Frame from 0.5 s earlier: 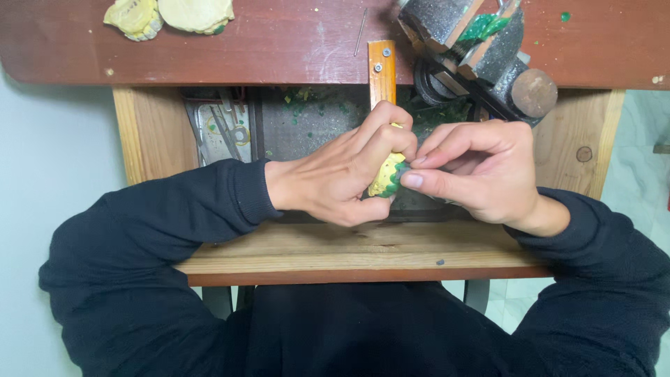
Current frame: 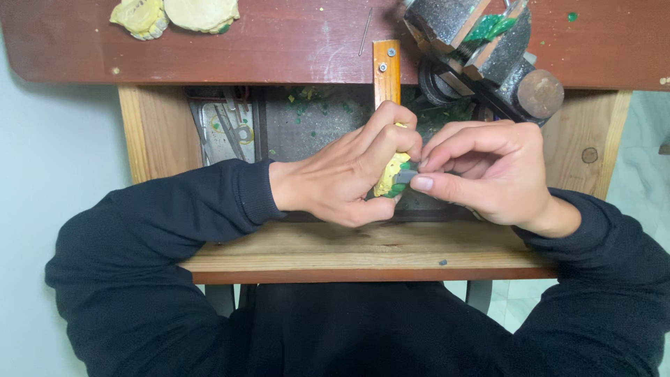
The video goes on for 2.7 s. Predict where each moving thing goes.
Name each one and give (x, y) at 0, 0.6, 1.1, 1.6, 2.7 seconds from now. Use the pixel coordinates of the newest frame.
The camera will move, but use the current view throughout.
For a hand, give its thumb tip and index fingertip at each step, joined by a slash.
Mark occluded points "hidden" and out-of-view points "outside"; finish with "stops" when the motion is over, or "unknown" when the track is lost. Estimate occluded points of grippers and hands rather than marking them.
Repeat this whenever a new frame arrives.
small gray sandpaper piece: (407, 177) (408, 179) (420, 170) (399, 178) (403, 181)
right hand: (417, 186)/(425, 172) (418, 186)/(448, 178) (441, 168)/(439, 157) (426, 193)/(407, 176) (432, 186)/(411, 177)

